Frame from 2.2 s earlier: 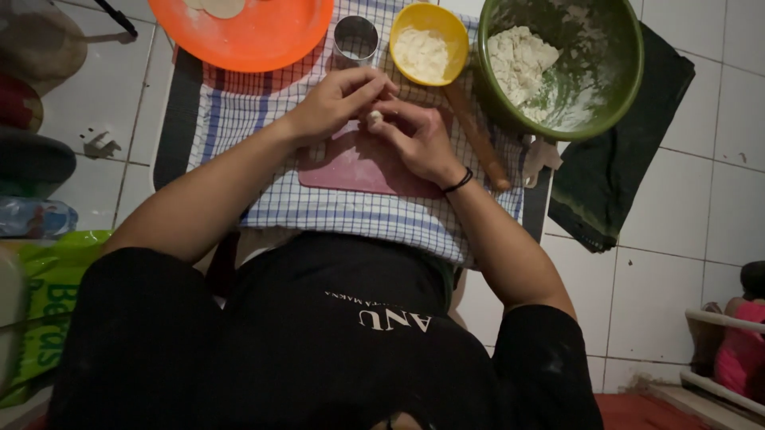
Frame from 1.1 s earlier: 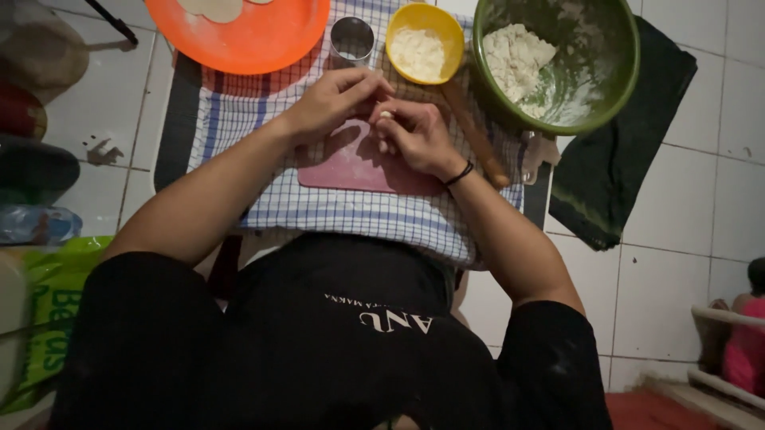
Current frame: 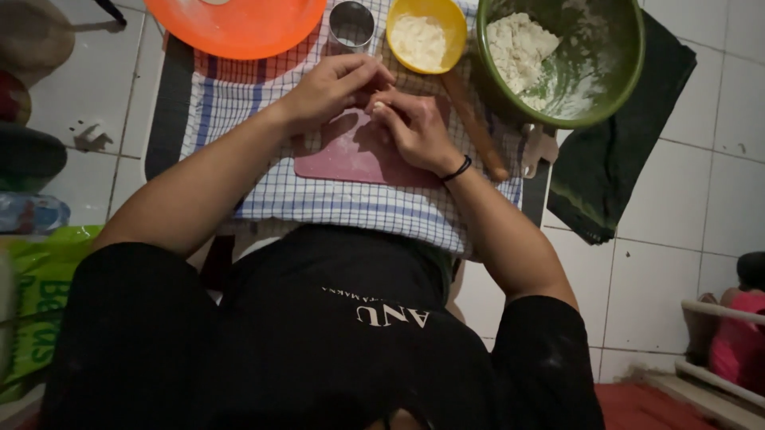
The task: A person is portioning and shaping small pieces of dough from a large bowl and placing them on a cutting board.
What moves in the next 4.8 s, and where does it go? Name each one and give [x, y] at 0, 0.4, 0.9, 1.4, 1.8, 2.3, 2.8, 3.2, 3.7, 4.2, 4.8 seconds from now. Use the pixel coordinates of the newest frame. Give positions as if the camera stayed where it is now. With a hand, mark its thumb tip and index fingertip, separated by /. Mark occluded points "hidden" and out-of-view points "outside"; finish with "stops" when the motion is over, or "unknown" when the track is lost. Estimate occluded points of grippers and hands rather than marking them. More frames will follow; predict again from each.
left hand: [374, 68]/[392, 82] [371, 65]/[393, 83] [370, 66]/[392, 85] [359, 49]/[392, 84] [357, 46]/[394, 84] [359, 46]/[392, 81] [358, 48]/[389, 86] [359, 45]/[389, 82] [359, 48]/[391, 85] [362, 52]/[391, 82] [364, 51]/[392, 83]
right hand: [377, 110]/[369, 115] [371, 122]/[358, 100] [370, 123]/[358, 97] [367, 125]/[358, 100] [374, 118]/[363, 106] [374, 115]/[361, 106] [364, 132]/[355, 103] [368, 126]/[360, 99] [375, 121]/[362, 105] [380, 109]/[371, 114] [374, 118]/[363, 80]

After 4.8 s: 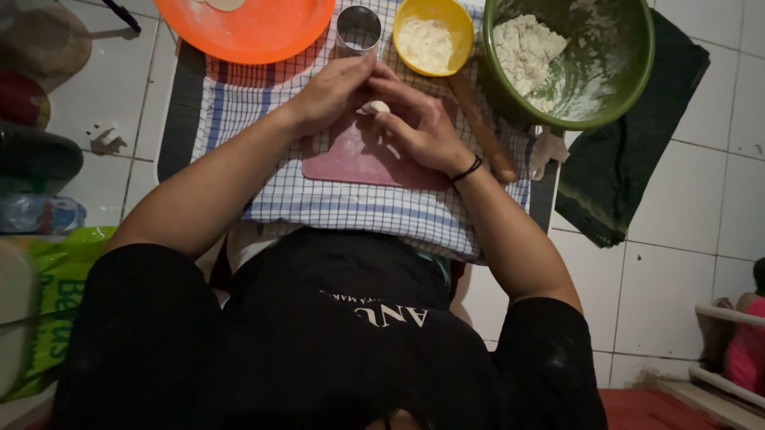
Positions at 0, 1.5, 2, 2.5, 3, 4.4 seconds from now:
right hand: [380, 120]/[369, 83] [376, 128]/[364, 103] [372, 132]/[367, 114] [377, 127]/[365, 113] [383, 119]/[369, 117] [375, 122]/[360, 103]

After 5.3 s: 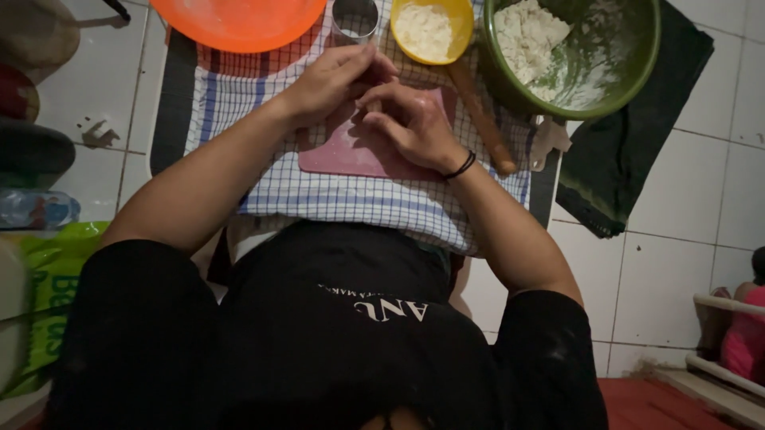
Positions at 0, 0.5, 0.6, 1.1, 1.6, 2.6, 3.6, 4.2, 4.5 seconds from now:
right hand: [368, 121]/[362, 106] [380, 119]/[367, 112] [378, 113]/[366, 108] [370, 116]/[361, 97] [373, 115]/[366, 95] [379, 109]/[364, 84] [373, 111]/[367, 96] [369, 117]/[358, 96] [375, 104]/[360, 92]

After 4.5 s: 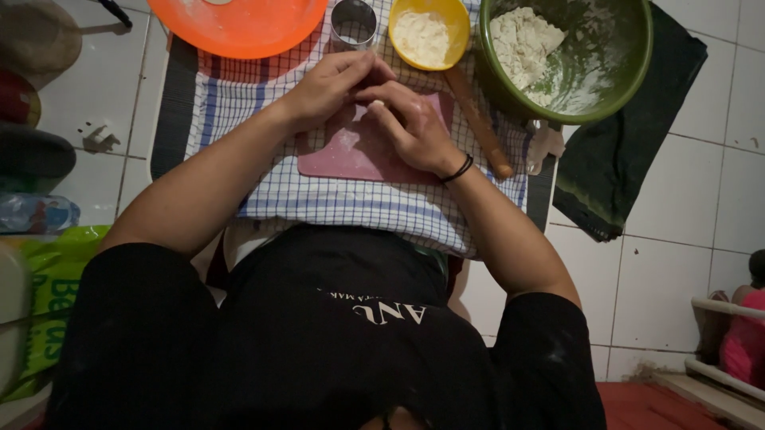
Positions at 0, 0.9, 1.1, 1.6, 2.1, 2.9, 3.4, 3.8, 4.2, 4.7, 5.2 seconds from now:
right hand: [373, 109]/[359, 98] [363, 128]/[360, 112] [368, 117]/[362, 109] [382, 118]/[366, 119] [371, 116]/[367, 79] [375, 103]/[361, 101] [372, 118]/[360, 86] [367, 124]/[357, 101] [373, 121]/[358, 103] [373, 115]/[360, 101] [371, 120]/[364, 82]

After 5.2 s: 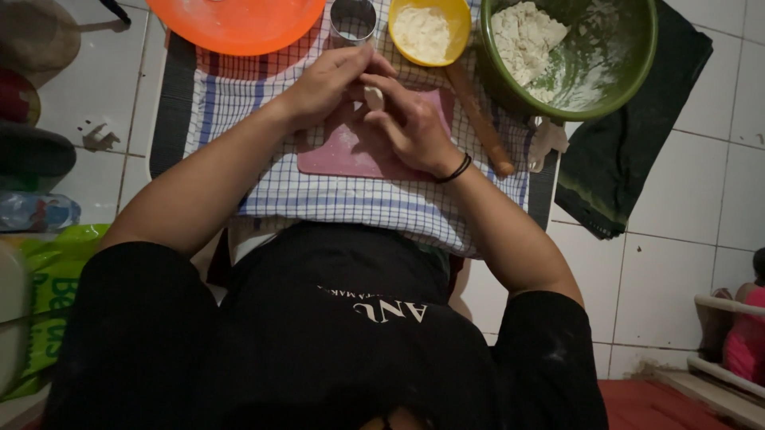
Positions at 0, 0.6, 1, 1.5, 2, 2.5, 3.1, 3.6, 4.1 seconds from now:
small piece of dough: [373, 98] [379, 109] [377, 98] [385, 107] [377, 111] [371, 115] [376, 104] stops
right hand: [372, 117]/[364, 78] [373, 111]/[367, 112] [369, 117]/[364, 76] [373, 113]/[373, 114] [362, 120]/[350, 101] [365, 127]/[359, 108] [370, 111]/[360, 99] [371, 109]/[361, 97] [365, 122]/[360, 90]

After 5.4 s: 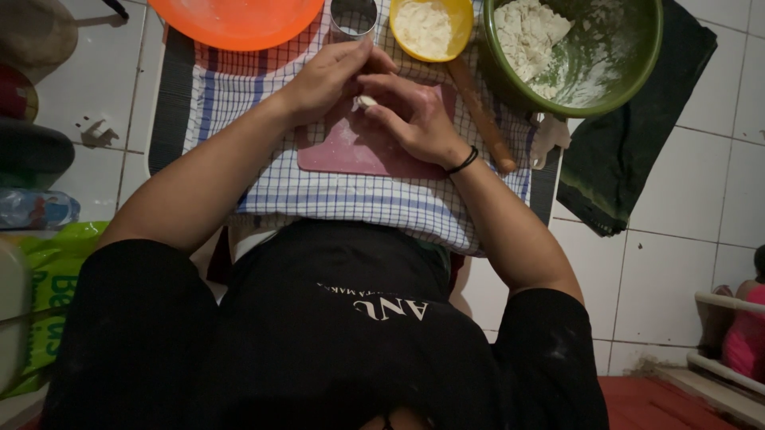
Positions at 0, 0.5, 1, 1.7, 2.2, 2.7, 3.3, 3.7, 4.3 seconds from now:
right hand: [370, 113]/[360, 82] [369, 115]/[363, 94] [375, 109]/[364, 101] [369, 114]/[360, 79] [368, 115]/[362, 92] [374, 113]/[367, 111] [364, 121]/[359, 86] [371, 106]/[364, 104] [367, 119]/[360, 90]

